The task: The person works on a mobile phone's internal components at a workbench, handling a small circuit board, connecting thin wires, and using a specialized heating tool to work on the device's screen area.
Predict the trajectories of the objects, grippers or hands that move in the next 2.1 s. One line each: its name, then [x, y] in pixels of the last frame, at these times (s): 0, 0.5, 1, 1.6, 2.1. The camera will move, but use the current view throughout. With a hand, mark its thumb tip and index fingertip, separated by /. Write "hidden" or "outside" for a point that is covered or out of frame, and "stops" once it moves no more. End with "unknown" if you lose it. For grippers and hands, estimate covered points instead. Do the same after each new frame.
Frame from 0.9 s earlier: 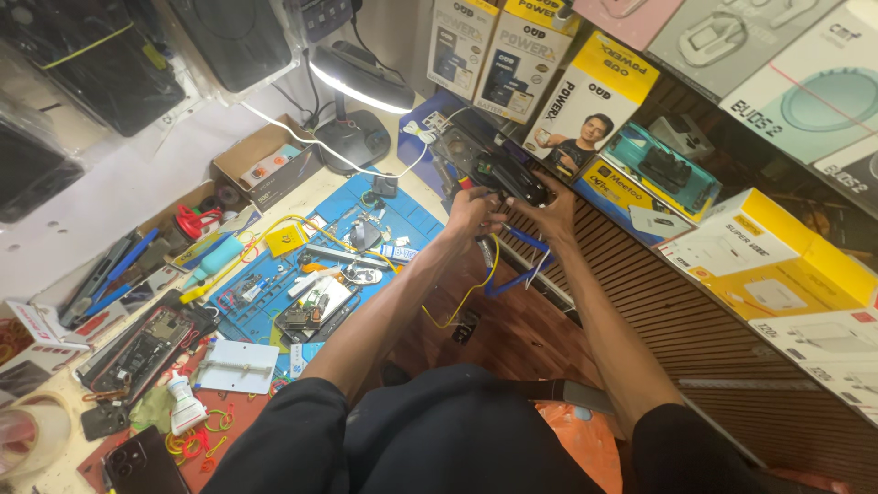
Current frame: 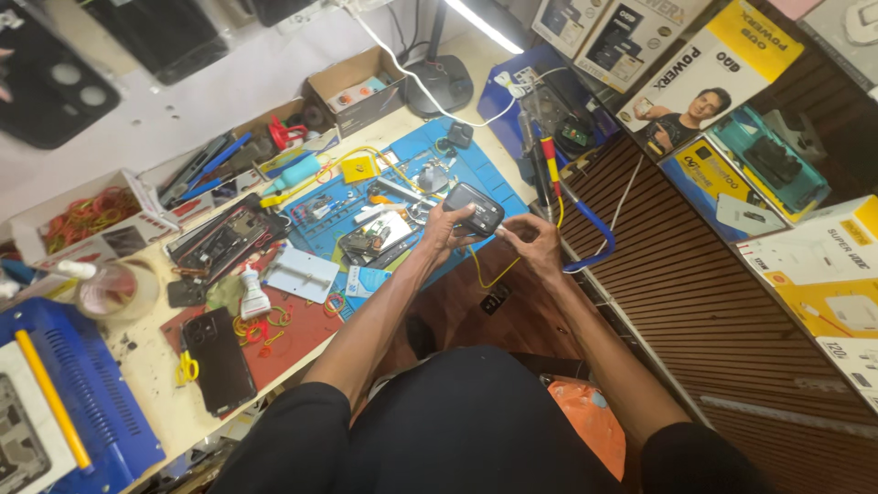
black phone housing: [475, 209] [378, 183] [339, 146] [343, 72] [339, 81]
left hand: [473, 206]/[469, 198] [379, 176]/[364, 180] [352, 144]/[344, 140] [341, 84]/[346, 61] [383, 135]/[388, 135]
right hand: [501, 232]/[504, 222] [494, 225]/[492, 218] [483, 193]/[478, 188] [486, 172]/[483, 168] [445, 207]/[447, 176]

